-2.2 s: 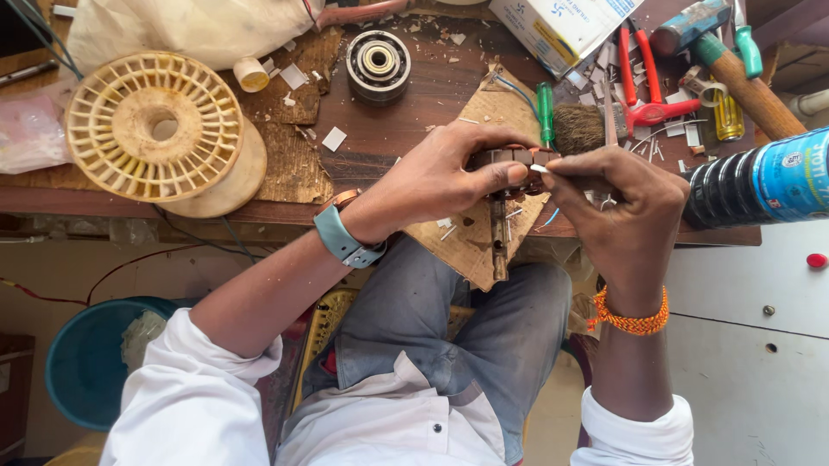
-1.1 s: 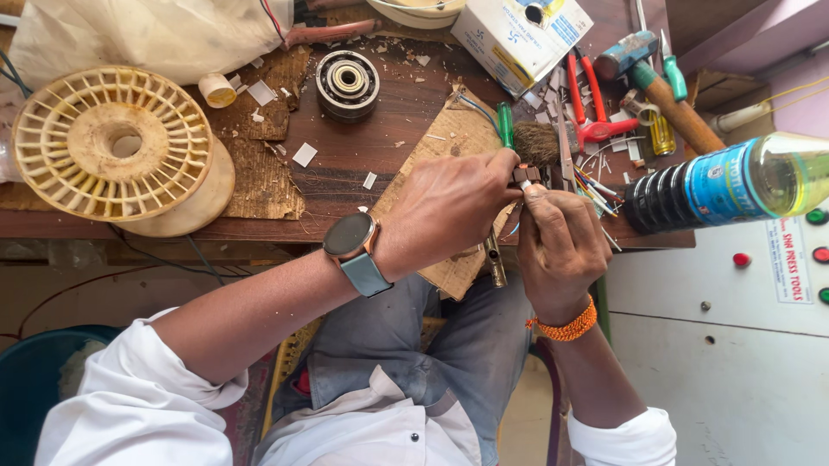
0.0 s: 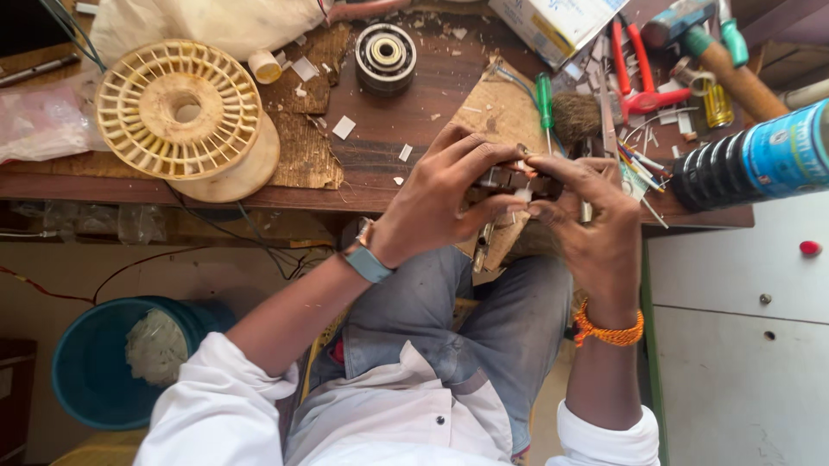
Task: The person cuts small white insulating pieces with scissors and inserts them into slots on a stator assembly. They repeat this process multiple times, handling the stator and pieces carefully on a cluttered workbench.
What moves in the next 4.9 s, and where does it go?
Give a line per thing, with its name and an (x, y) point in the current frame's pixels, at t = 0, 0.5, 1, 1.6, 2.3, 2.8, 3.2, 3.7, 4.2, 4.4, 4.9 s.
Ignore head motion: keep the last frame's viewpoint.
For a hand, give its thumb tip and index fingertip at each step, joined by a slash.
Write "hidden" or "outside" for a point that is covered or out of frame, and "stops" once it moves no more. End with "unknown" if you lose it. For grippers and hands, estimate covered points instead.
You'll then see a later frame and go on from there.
copper-wound stator with shaft: (513, 179) (508, 193) (512, 201) (503, 211) (503, 207) (500, 217) (500, 218) (498, 134) stops
small white insulating piece: (522, 195) (511, 201) (518, 207) (525, 230) hidden hidden hidden hidden hidden hidden hidden
small white insulating piece: (343, 127) (343, 127) (343, 127) (343, 127) (343, 127) (343, 127) (343, 127) (343, 127) (343, 127) (343, 127) (346, 144)
left hand: (518, 208)/(517, 152) (515, 209)/(504, 159) (517, 219)/(506, 172) (519, 241)/(509, 195) (490, 242)/(497, 195) (495, 259)/(503, 207) (491, 260)/(502, 208) (474, 161)/(494, 119) (416, 131)/(412, 87) (334, 134)/(330, 115) (340, 151)/(335, 137)
right hand: (519, 208)/(539, 157) (506, 207)/(527, 167) (509, 215)/(526, 186) (522, 227)/(530, 194) (516, 241)/(556, 178) (514, 213)/(533, 186) (510, 216)/(531, 192) (514, 138)/(529, 106) (617, 193)/(620, 183) (598, 204)/(613, 192) (626, 203)/(632, 199)

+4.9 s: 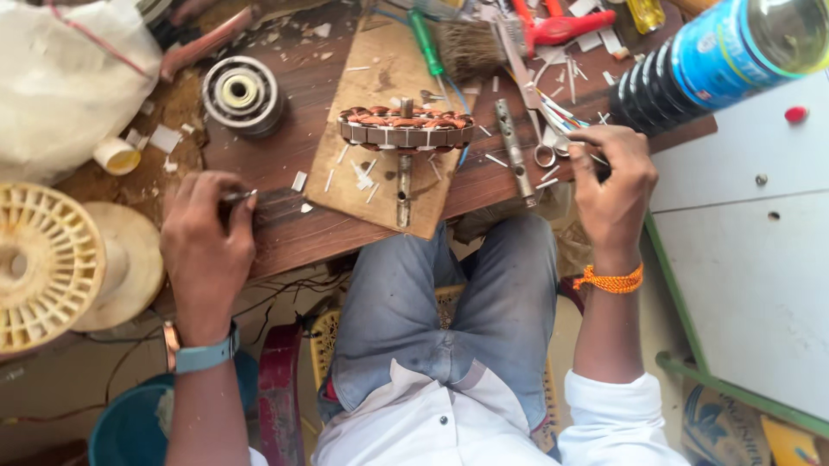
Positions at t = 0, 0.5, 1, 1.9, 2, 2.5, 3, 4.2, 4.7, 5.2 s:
steel scissors: (530, 95) (530, 103) (556, 153) (480, 314) (464, 327) (449, 335) (450, 327) (507, 294) (472, 263) (412, 329)
small white insulating piece: (247, 195) (237, 218) (224, 246) (422, 291) (426, 293) (429, 300) (425, 292) hidden (404, 295) (382, 287)
left hand: (252, 198)/(237, 188) (261, 200)/(250, 193) (250, 222)/(212, 213) (418, 285)/(424, 276) (422, 284)/(426, 275) (424, 287)/(425, 285) (419, 280)/(422, 279) (438, 320)/(439, 313) (399, 287)/(402, 271) (377, 279)/(379, 272)
right hand: (573, 147)/(579, 141) (547, 162)/(563, 130) (566, 211)/(586, 157) (463, 380)/(443, 332) (465, 404)/(432, 350) (473, 428)/(430, 374) (472, 419)/(447, 372) (442, 321)/(450, 297) (441, 320)/(430, 271) (439, 417)/(401, 356)

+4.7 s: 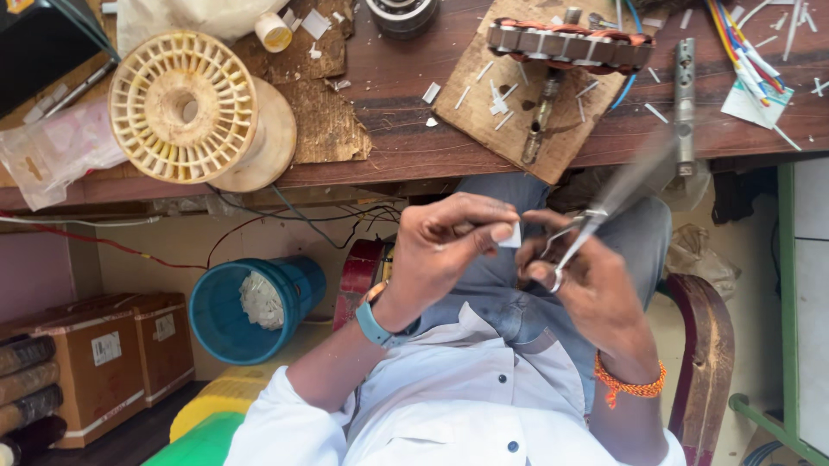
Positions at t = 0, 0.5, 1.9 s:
steel scissors: (595, 220) (506, 273) (511, 273)
small white insulating piece: (510, 234) (487, 222) (487, 202)
left hand: (505, 226)/(512, 211) (482, 213)/(485, 208) (474, 202)/(479, 188)
right hand: (533, 273)/(532, 223) (505, 364)/(475, 299) (503, 359)/(484, 301)

